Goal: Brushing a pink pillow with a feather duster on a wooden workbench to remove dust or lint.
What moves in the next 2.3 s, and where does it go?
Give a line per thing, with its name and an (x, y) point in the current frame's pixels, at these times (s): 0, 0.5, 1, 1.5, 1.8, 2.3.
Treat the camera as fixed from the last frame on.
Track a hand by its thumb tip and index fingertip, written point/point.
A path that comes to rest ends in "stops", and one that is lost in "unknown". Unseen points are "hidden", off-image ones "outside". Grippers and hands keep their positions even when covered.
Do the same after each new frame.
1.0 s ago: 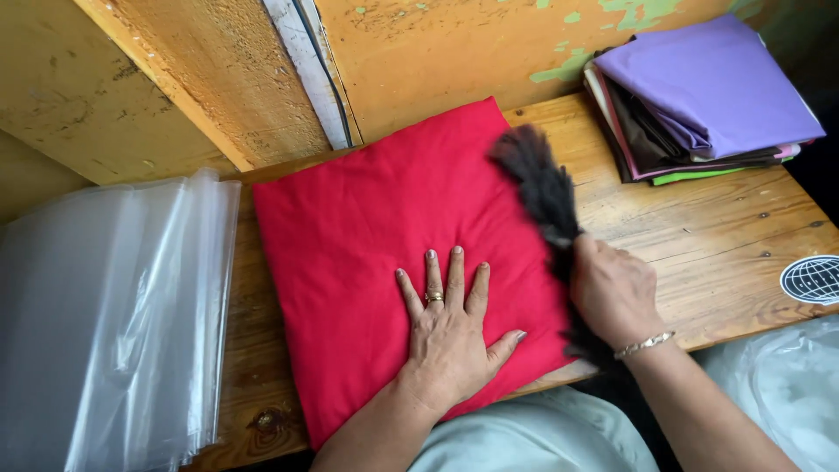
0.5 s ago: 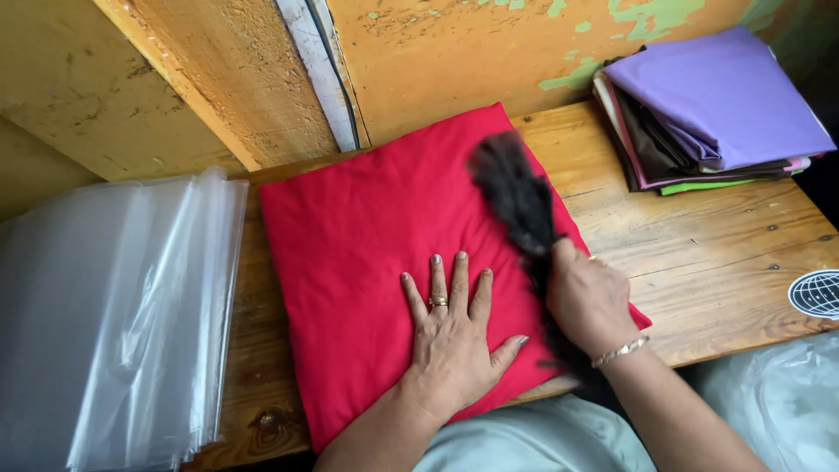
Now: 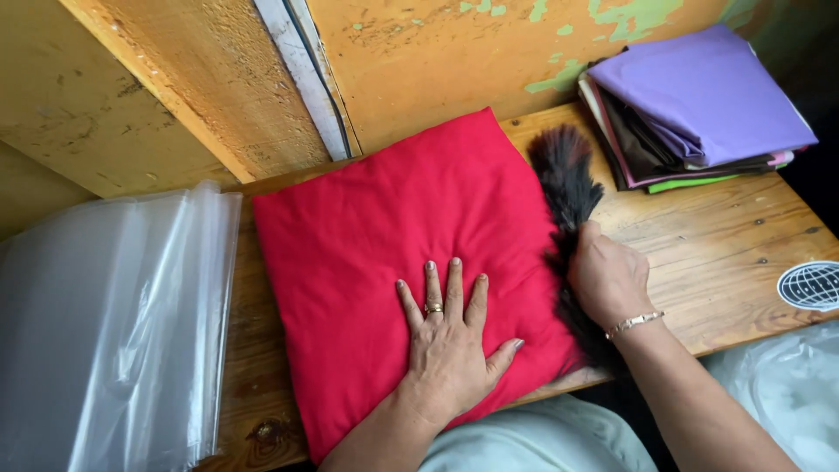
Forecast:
black feather duster: (573, 229) (571, 236) (620, 224) (525, 271) (613, 251) (601, 219)
left hand: (521, 344)/(483, 274) (519, 343)/(481, 273) (518, 345)/(476, 277) (513, 344)/(470, 276) (516, 349)/(473, 278) (523, 365)/(481, 287)
right hand: (588, 255)/(590, 250) (580, 265)/(593, 265) (632, 231)/(643, 238) (558, 300)/(561, 297) (624, 267)/(631, 262) (610, 219)/(622, 215)

